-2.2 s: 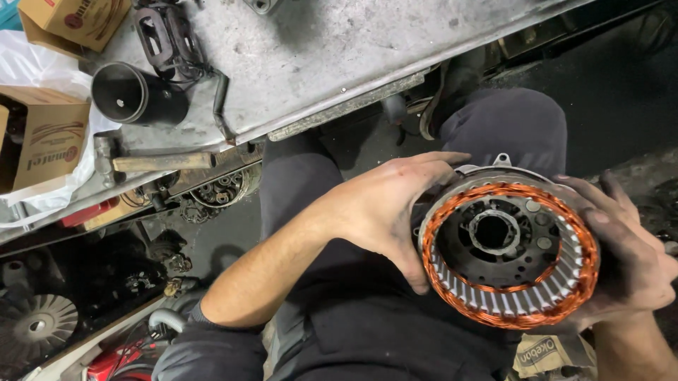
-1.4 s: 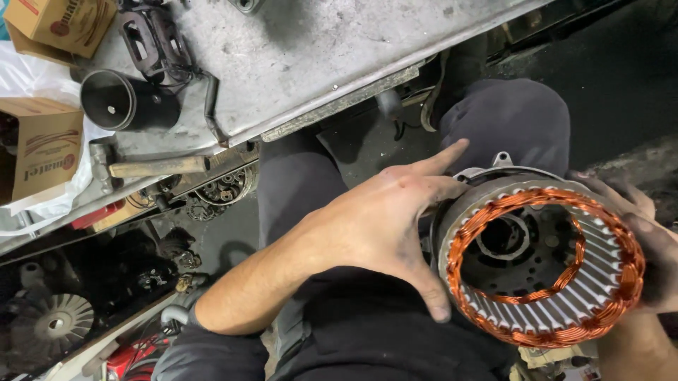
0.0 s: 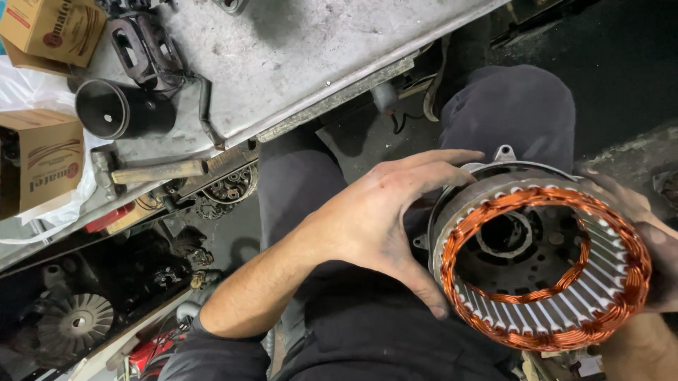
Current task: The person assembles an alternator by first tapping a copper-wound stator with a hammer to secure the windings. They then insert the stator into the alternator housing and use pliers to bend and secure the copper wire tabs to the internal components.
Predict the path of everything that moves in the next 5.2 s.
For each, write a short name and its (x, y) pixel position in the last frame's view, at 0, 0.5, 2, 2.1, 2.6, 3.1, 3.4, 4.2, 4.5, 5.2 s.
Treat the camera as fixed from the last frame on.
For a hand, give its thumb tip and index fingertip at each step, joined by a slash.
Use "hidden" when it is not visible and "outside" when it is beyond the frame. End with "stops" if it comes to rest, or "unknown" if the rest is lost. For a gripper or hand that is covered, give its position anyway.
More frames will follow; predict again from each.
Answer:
copper-wound stator: (538, 266) (528, 252) (576, 290) (604, 288) (676, 320) outside (669, 366) (626, 328) (630, 328) (638, 255)
silver alternator housing with rectifier: (505, 228) (500, 228) (531, 234) (542, 250) (579, 287) (599, 315) (574, 313) (542, 293) (545, 297) (527, 259)
left hand: (432, 314)/(468, 188) (427, 305)/(467, 172) (511, 352)/(514, 230) (520, 341)/(552, 234) (530, 348)/(598, 208) outside/(613, 246) outside/(592, 236) (519, 374)/(578, 252) outside/(588, 272) (393, 179)/(487, 165)

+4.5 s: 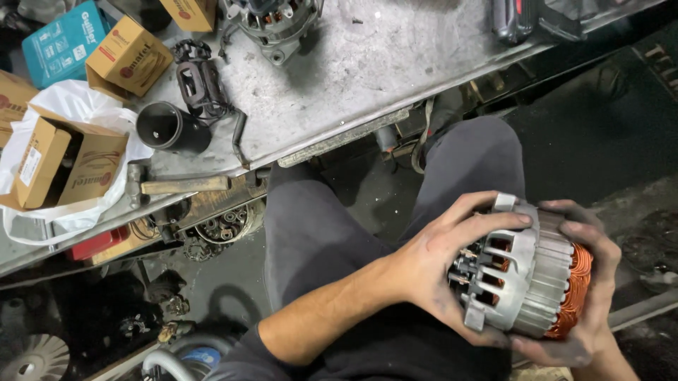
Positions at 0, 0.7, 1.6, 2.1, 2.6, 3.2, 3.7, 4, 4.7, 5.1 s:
copper-wound stator: (556, 279) (565, 240) (484, 213) (493, 222) (482, 239) (493, 201) (504, 200) (511, 200) (530, 198) (543, 151)
silver alternator housing with rectifier: (498, 265) (489, 252) (487, 269) (504, 279) (498, 287) (497, 256) (497, 231) (501, 227) (519, 248) (530, 203)
left hand: (491, 340)/(520, 233) (384, 185)/(454, 179) (433, 232)/(458, 198) (455, 258)/(466, 200) (451, 285)/(472, 244) (458, 237)/(465, 190) (465, 228)/(477, 174) (467, 212)/(476, 171) (476, 205)/(497, 163) (463, 215)/(489, 147)
right hand: (502, 318)/(581, 226) (575, 202)/(556, 167) (535, 265)/(532, 207) (552, 248)/(529, 196) (545, 257)/(505, 209) (549, 224)/(515, 196) (548, 170)/(505, 175) (544, 166)/(501, 177) (586, 243)/(575, 189) (586, 213)/(579, 168)

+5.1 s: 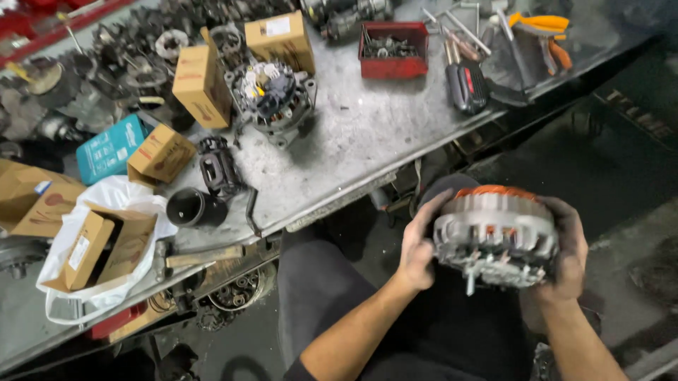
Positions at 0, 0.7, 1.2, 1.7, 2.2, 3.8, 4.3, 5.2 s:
copper-wound stator: (495, 202) (506, 236) (471, 242) (466, 199) hidden hidden hidden hidden
silver alternator housing with rectifier: (495, 243) (496, 276) (471, 283) (469, 248) (454, 215) (420, 222) (427, 214) (443, 196)
orange-handled long-nose pliers: (552, 51) (552, 51) (552, 51) (552, 51) (552, 51) (552, 51) (544, 47) (579, 132)
left hand: (433, 253)/(454, 201) (429, 233)/(461, 210) (449, 282)/(455, 214) (429, 223)/(442, 198) (400, 209)/(416, 185) (366, 230)/(386, 215) unknown
right hand: (541, 248)/(538, 214) (553, 315)/(555, 253) (521, 286)/(509, 232) (520, 232)/(492, 201) (505, 187)/(480, 186) (471, 151)/(470, 164) (527, 65)/(563, 52) (561, 153)/(566, 152)

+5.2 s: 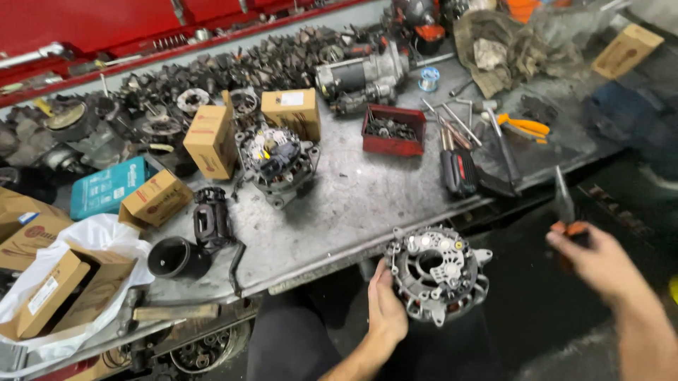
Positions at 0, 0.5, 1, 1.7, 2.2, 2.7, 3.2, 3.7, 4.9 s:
silver alternator housing with rectifier: (436, 273) (464, 285) (468, 291) (474, 292) (474, 294) (470, 292) (474, 290) (468, 290) (468, 286)
orange-handled long-nose pliers: (568, 224) (540, 287) (546, 294) outside outside outside outside (528, 378) outside
left hand: (383, 275)/(389, 259) (419, 288)/(402, 251) (477, 341)/(431, 260) (486, 356)/(438, 265) (483, 356)/(438, 265) (477, 353)/(433, 263) (480, 353)/(435, 262) (474, 351)/(432, 262) (475, 346)/(433, 260)
right hand: (551, 240)/(555, 239) (519, 295)/(514, 285) (521, 302)/(520, 291) outside outside outside/(487, 380) outside outside outside

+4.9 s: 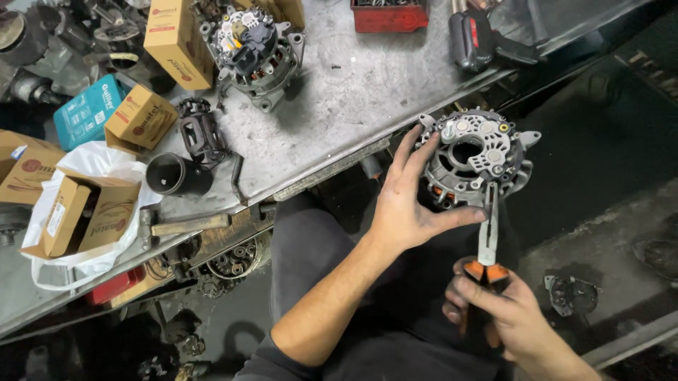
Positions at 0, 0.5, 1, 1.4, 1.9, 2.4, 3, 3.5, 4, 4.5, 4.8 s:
orange-handled long-nose pliers: (486, 262) (554, 257) (510, 273) (513, 270) (504, 259) (505, 256) (516, 262) (505, 268) (504, 264) (497, 259) (492, 258)
left hand: (478, 221)/(433, 134) (463, 215)/(427, 129) (439, 208)/(469, 122) (442, 209)/(468, 120) (444, 207)/(468, 118) stops
right hand: (468, 284)/(464, 273) (541, 280)/(524, 268) (510, 289)/(481, 278) (507, 283)/(475, 270) (503, 275)/(470, 263) (509, 270)/(482, 273) (502, 292)/(490, 274) (503, 281)/(472, 268) (500, 281)/(473, 267) (490, 276)/(468, 272) (486, 273)/(464, 272)

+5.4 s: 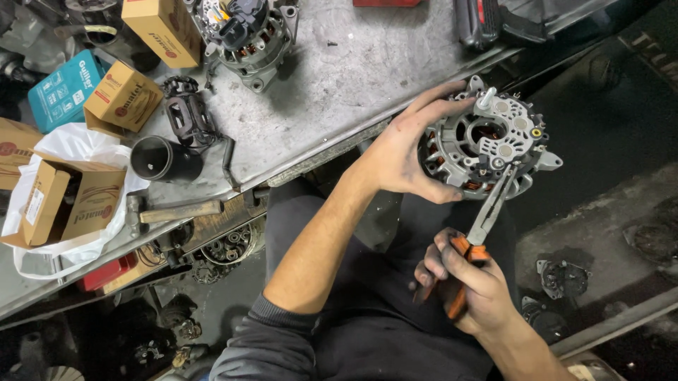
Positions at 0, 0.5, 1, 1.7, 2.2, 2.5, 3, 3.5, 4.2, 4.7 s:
silver alternator housing with rectifier: (486, 142) (475, 159) (486, 150) stops
orange-handled long-nose pliers: (472, 241) (588, 278) (571, 218) (572, 228) (510, 260) (508, 251) (492, 250) (505, 251) (581, 232) (552, 262)
left hand: (455, 199)/(474, 103) (419, 185)/(471, 111) (419, 173)/(494, 105) (506, 174)/(489, 81) (494, 166)/(482, 79) (496, 166)/(483, 77) (498, 170)/(487, 81) (497, 172)/(489, 83) (493, 178)/(490, 96) (496, 179)/(489, 90)
right hand: (453, 253)/(445, 250) (544, 301)/(526, 263) (518, 230)/(521, 204) (548, 238)/(540, 212) (510, 277)/(473, 260) (508, 267)/(467, 253) (486, 260)/(456, 264) (512, 254)/(477, 256) (586, 249)/(574, 250) (560, 283)/(540, 272)

